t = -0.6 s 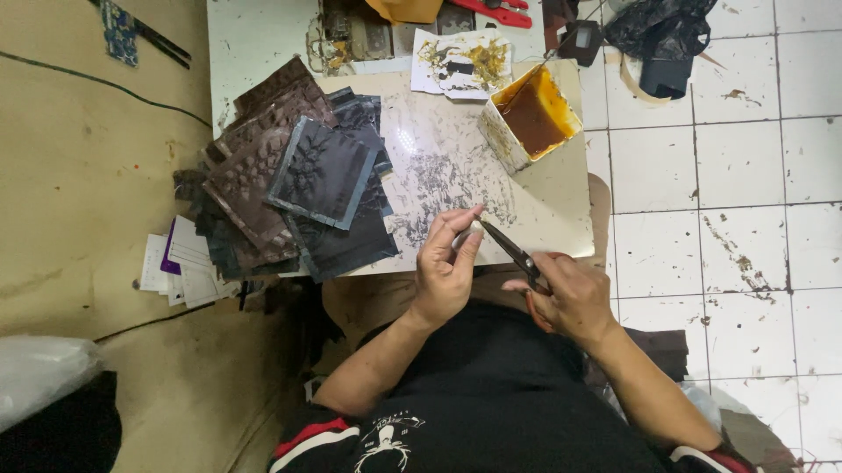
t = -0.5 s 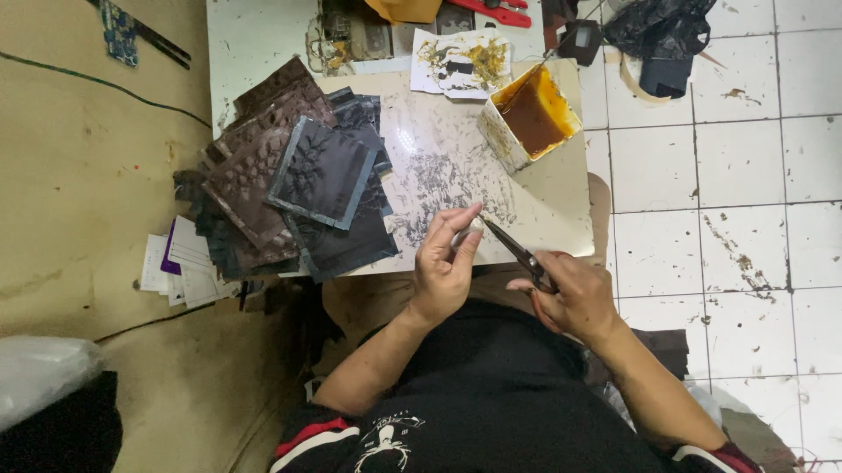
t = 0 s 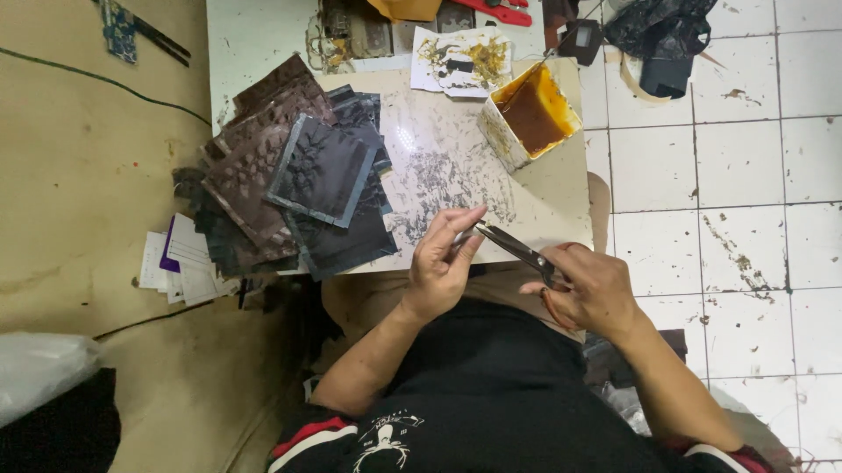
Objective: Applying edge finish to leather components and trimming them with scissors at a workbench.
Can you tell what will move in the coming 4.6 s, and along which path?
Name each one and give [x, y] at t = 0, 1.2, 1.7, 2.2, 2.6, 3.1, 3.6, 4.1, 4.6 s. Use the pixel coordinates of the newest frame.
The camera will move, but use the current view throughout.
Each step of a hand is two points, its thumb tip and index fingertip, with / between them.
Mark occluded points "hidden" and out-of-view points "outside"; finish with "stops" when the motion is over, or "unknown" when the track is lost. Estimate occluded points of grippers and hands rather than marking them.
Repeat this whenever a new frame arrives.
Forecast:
red-handled scissors: [535, 261] [546, 284] [559, 306] [613, 284] [633, 97] outside outside outside [456, 6]
small white stick applicator: [474, 230] [459, 242] [459, 254] [451, 250] [464, 262] [460, 235] [457, 239] [462, 234] [466, 235]
left hand: [480, 237]/[483, 207] [484, 243]/[487, 240] [490, 261]/[484, 257] [479, 244]/[482, 250] [492, 268]/[489, 273] [475, 238]/[494, 223] [484, 242]/[485, 227] [473, 231]/[475, 244] [470, 232]/[479, 241]
right hand: [524, 288]/[538, 257] [529, 300]/[535, 288] [585, 310]/[538, 310] [614, 284]/[581, 286] [617, 120]/[636, 89] [531, 5]/outside outside outside [517, 9]/outside

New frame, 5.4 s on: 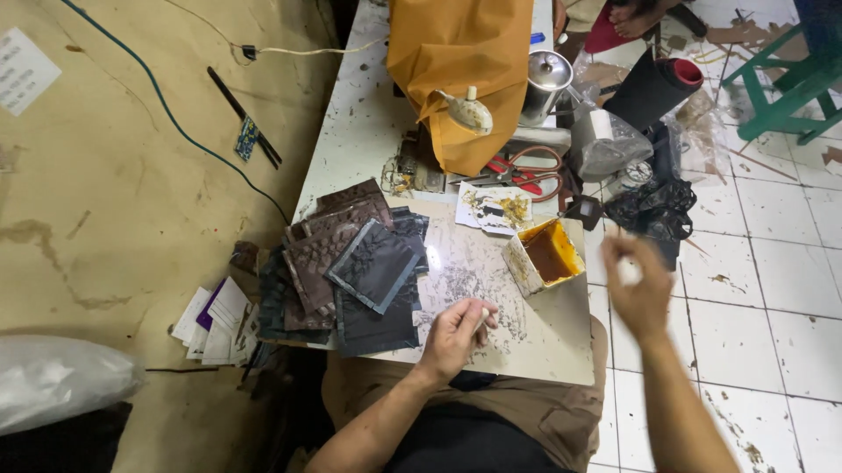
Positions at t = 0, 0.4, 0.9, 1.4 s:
small white stick applicator: [485, 317] [505, 315] [518, 314] [608, 295]
left hand: [481, 306]/[499, 313] [507, 308]/[515, 298] [508, 307]/[512, 299] [512, 326]/[523, 310]
right hand: [595, 253]/[599, 244] [502, 333]/[518, 305] [519, 327]/[542, 291] [570, 297]/[585, 282]

